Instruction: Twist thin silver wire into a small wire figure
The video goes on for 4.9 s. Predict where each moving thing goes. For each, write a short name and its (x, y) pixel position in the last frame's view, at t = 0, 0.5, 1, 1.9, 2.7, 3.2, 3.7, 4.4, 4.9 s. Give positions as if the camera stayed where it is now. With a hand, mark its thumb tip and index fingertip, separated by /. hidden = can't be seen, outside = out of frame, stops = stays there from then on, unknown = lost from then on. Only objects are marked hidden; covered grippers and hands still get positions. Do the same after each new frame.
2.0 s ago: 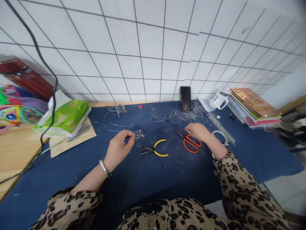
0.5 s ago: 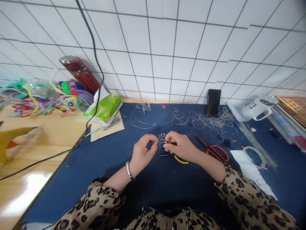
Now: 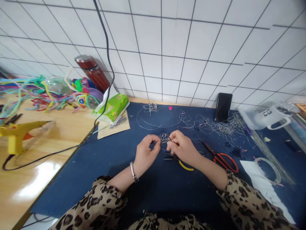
short thin silver wire strand: (166, 141) (159, 141) (163, 144) hidden hidden hidden hidden hidden hidden
left hand: (158, 142)/(160, 142) (156, 141)/(158, 140) (157, 141)/(159, 140) (157, 141)/(157, 140) (161, 143)/(161, 143) (161, 143)/(161, 143) (162, 143)/(163, 144) stops
right hand: (170, 143)/(171, 141) (165, 142)/(161, 143) (172, 145)/(166, 147) (165, 146)/(157, 142) (167, 144)/(162, 144) (168, 143)/(164, 143) stops

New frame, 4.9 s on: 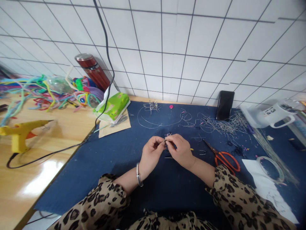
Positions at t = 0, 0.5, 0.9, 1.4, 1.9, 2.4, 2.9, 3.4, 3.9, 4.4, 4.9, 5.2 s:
small silver wire figure: (166, 141) (166, 141) (166, 142) (166, 142) (166, 142) (164, 147) (164, 150) (163, 143) (165, 149) (163, 149) (161, 136) (162, 135)
left hand: (165, 143)/(165, 143) (165, 143)/(165, 142) (165, 142)/(167, 141) (162, 143)/(165, 142) (161, 143)/(162, 143) (160, 144)/(162, 145) (160, 148)/(160, 153) (153, 145)/(154, 148) (164, 142)/(166, 145) (161, 142)/(162, 144) (163, 146)/(165, 147) (162, 146)/(164, 147)
right hand: (170, 142)/(165, 140) (169, 142)/(165, 140) (170, 142)/(165, 140) (169, 141)/(164, 139) (170, 143)/(166, 141) (167, 144)/(166, 144) (166, 148)/(165, 148) (171, 140)/(170, 141) (169, 144)/(168, 146) (170, 145)/(170, 147) (166, 147)/(168, 151) (170, 143)/(167, 146)

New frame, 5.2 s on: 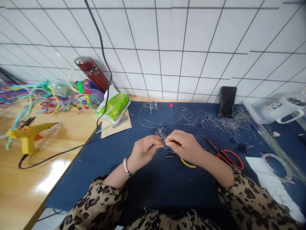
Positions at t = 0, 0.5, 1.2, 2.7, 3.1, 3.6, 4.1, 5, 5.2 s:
small silver wire figure: (161, 134) (163, 139) (166, 155) (163, 148) (164, 151) (165, 146) stops
left hand: (161, 145)/(162, 145) (160, 152)/(165, 155) (161, 152)/(160, 153) (162, 141)/(160, 143) (163, 141)/(163, 143) (158, 135)/(158, 138) (157, 135)/(157, 135) (161, 145)/(162, 142) (163, 145)/(164, 143)
right hand: (168, 142)/(166, 145) (168, 149)/(162, 149) (165, 149)/(162, 150) (166, 143)/(162, 145) (164, 145)/(162, 148) (169, 137)/(169, 139) (169, 143)/(168, 137) stops

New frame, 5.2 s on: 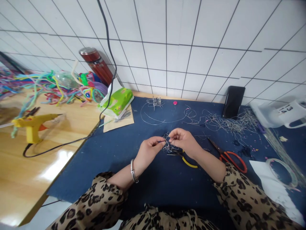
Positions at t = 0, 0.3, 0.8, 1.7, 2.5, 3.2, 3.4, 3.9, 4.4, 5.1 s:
small silver wire figure: (168, 143) (168, 143) (167, 143) (163, 139) (165, 135) (165, 134) (167, 139) (167, 142) stops
left hand: (166, 143)/(166, 141) (167, 143)/(167, 140) (165, 142)/(164, 144) (160, 141)/(160, 142) (159, 136)/(158, 138) (163, 141)/(164, 141) (164, 142)/(165, 143) (165, 141)/(165, 142) (164, 141)/(165, 144) (165, 144)/(166, 145)

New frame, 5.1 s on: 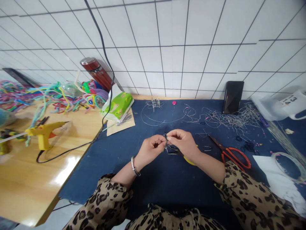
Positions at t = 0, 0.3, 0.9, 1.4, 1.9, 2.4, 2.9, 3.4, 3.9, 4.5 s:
small silver wire figure: (167, 142) (167, 142) (164, 135) (162, 135) (161, 136) (162, 141) (159, 141) (160, 141) (164, 142) (161, 143)
left hand: (165, 144)/(166, 144) (168, 145)/(166, 144) (163, 145)/(164, 145) (161, 145)/(163, 145) (161, 147)/(163, 147) (157, 138)/(160, 136) (146, 130)/(148, 129) (153, 135)/(154, 133) (163, 140)/(164, 138) (159, 139)/(159, 137)
right hand: (170, 138)/(167, 137) (169, 139)/(167, 137) (172, 140)/(167, 138) (169, 141)/(164, 140) (169, 144)/(166, 143) (170, 141)/(168, 144) (168, 142)/(165, 145) stops

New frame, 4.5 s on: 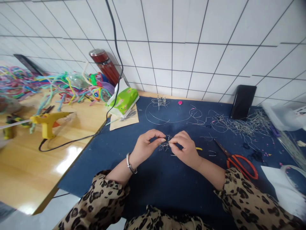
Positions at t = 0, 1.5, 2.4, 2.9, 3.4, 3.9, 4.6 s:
left hand: (164, 139)/(164, 137) (167, 142)/(168, 141) (165, 142)/(167, 142) (166, 142)/(168, 143) (166, 145)/(167, 143) (165, 142)/(167, 142) (165, 141)/(166, 140)

